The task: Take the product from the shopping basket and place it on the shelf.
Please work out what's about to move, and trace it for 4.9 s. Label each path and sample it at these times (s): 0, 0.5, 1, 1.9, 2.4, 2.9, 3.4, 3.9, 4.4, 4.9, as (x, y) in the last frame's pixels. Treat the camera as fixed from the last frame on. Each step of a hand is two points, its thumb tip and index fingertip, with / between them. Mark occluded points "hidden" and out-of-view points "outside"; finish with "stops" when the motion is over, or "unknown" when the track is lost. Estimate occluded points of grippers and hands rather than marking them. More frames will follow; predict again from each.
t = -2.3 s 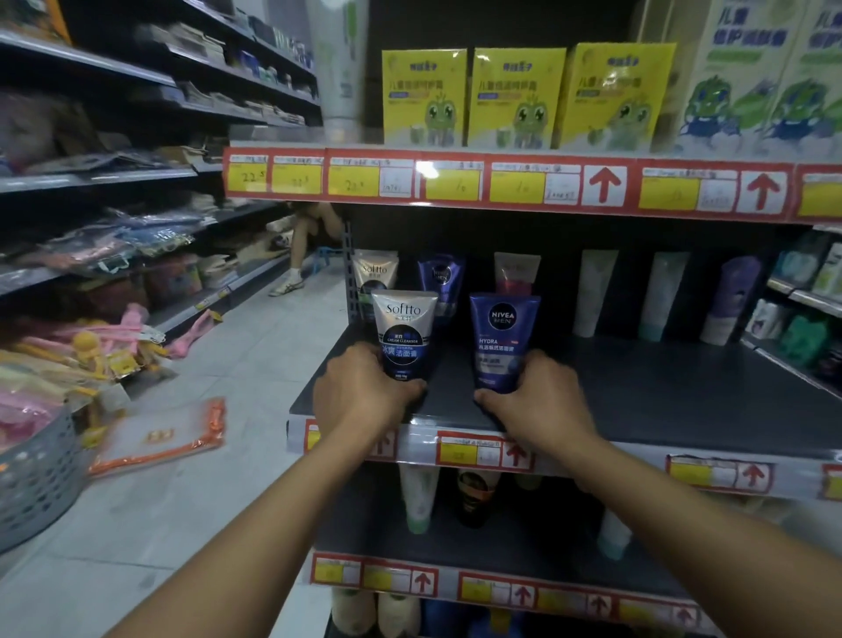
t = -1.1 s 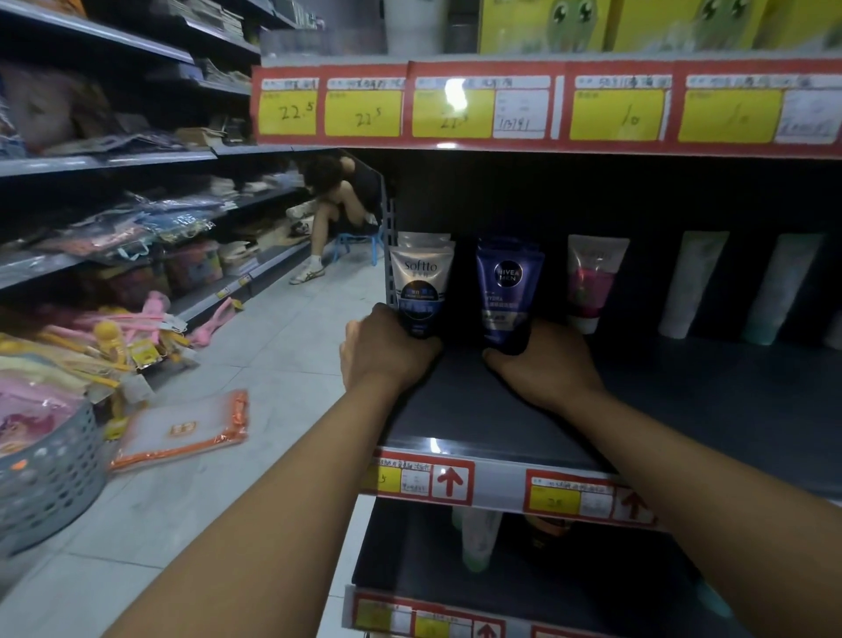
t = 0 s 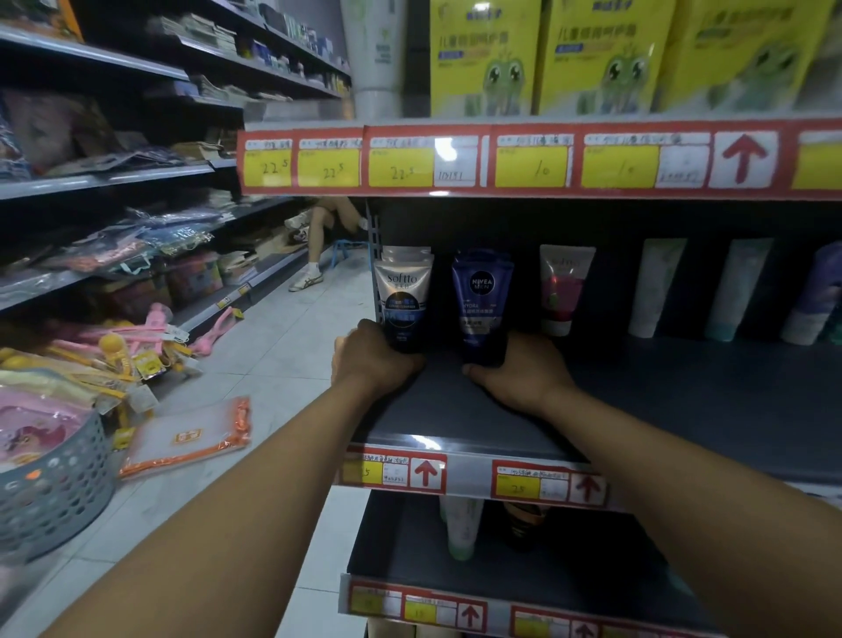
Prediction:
left hand: (438, 351)/(397, 345) (429, 397)/(402, 357) (507, 469)/(495, 413) outside outside outside outside outside outside outside
right hand: (461, 366)/(485, 341) (529, 391)/(542, 355) (662, 477)/(659, 435) outside outside outside outside outside outside outside

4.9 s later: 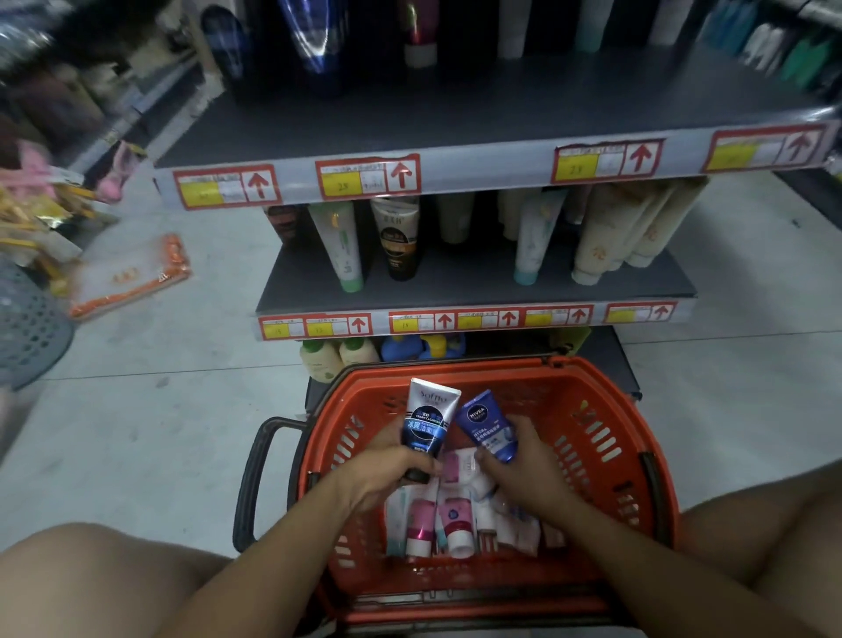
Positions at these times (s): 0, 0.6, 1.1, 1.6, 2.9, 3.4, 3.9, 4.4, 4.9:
silver and black Softto tube: (426, 425) (399, 329) (375, 226) (286, 28) (209, 51) (205, 38) stops
blue Nivea Men tube: (488, 426) (492, 334) (482, 222) (475, 24) (339, 46) (314, 31) (306, 31) stops
left hand: (439, 481)/(436, 434) (433, 377)/(409, 335) (407, 291)/(367, 235) (341, 108)/(271, 42) (261, 112)/(206, 96) (251, 94)/(201, 76) (245, 95)/(197, 73) stops
right hand: (478, 458)/(497, 426) (476, 381)/(500, 327) (449, 279)/(480, 216) (424, 92)/(476, 37) (318, 120)/(352, 89) (291, 105)/(323, 80) (293, 100)/(321, 87) (292, 97)/(322, 85) (287, 101)/(326, 87)

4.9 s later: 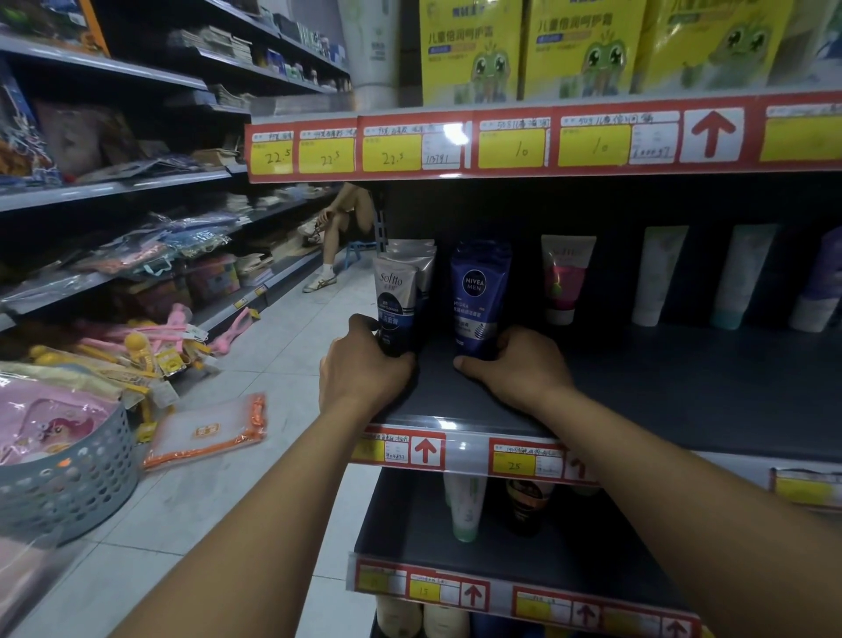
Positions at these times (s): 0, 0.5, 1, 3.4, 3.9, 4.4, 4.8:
left hand: (415, 350)/(375, 322) (401, 356)/(378, 328) (506, 402)/(491, 357) outside outside outside outside
right hand: (454, 360)/(484, 345) (502, 367)/(513, 351) (626, 395)/(630, 372) outside outside outside outside

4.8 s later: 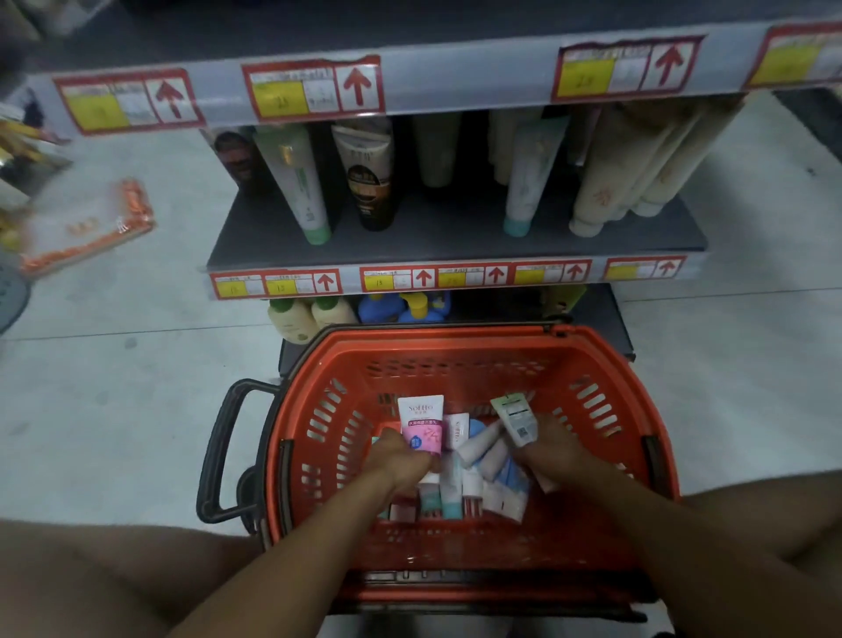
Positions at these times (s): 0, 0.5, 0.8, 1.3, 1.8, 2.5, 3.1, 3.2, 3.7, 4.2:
pink and white Softto tube with blue drop: (422, 434) (424, 349) (419, 262) (409, 63) outside outside outside outside stops
white and green tube: (521, 429) (511, 337) (533, 264) (571, 141) outside outside outside outside outside outside
left hand: (447, 466)/(425, 451) (456, 393)/(414, 367) (464, 323)/(403, 276) (472, 142)/(379, 45) outside outside outside outside outside outside
right hand: (517, 460)/(517, 435) (496, 387)/(509, 334) (503, 298)/(533, 232) (526, 175)/(619, 59) outside outside outside outside outside outside

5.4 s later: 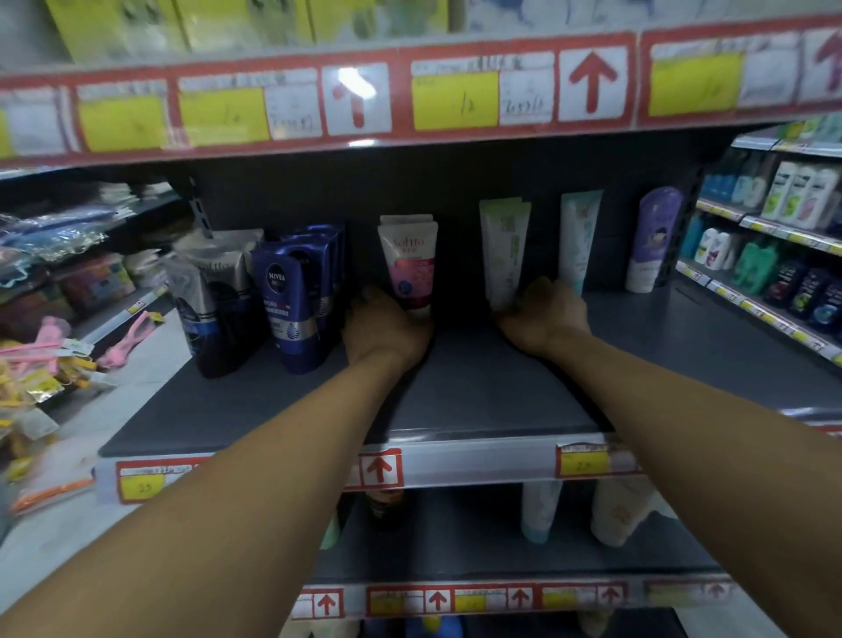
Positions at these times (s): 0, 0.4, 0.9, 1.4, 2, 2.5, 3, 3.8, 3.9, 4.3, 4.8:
left hand: (434, 309)/(379, 300) (440, 352)/(402, 324) (434, 428)/(417, 365) (453, 583)/(447, 524) outside outside outside outside outside outside outside
right hand: (494, 305)/(526, 306) (515, 326)/(522, 317) (574, 375)/(568, 344) (561, 551)/(557, 529) outside outside outside outside outside outside outside

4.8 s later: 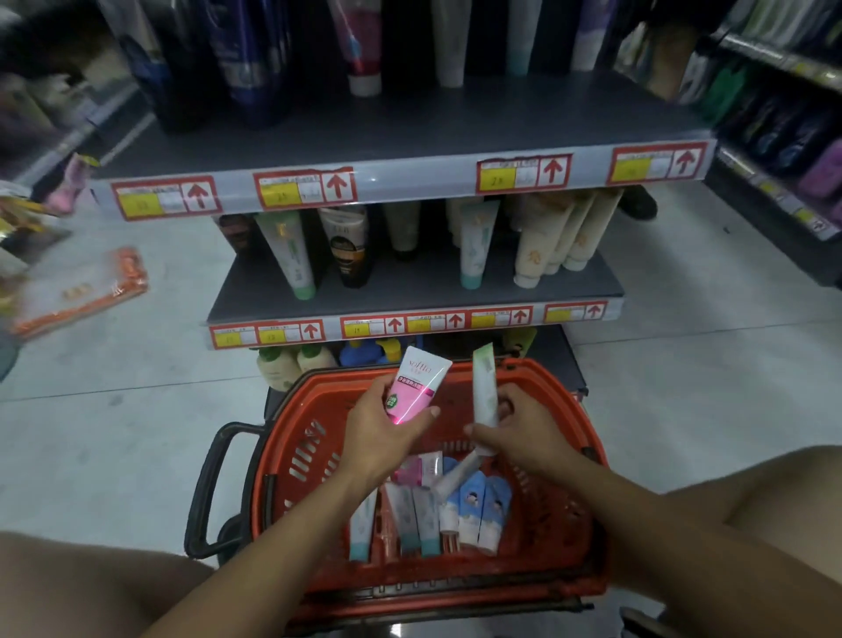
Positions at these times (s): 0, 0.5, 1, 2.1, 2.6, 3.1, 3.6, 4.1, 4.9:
pink and white Softto tube with green sticker: (414, 389) (402, 327) (377, 215) (357, 37) (357, 27) (357, 25) (359, 28) (359, 30) (358, 36)
white and green tube: (485, 399) (515, 312) (522, 230) (479, 42) (472, 33) (461, 19) stops
left hand: (436, 410)/(408, 381) (417, 368)/(387, 319) (414, 276)/(362, 217) (401, 108)/(340, 73) (389, 87)/(352, 80) (388, 74)/(355, 71) (385, 76)/(353, 71) (383, 79)/(353, 76) (387, 86)/(337, 76)
right hand: (463, 432)/(484, 405) (484, 343)/(510, 328) (490, 283)/(531, 241) (446, 105)/(492, 74) (448, 95)/(474, 90) (441, 79)/(472, 78) (442, 78)/(472, 78) (441, 80)/(471, 82) (450, 77)/(469, 89)

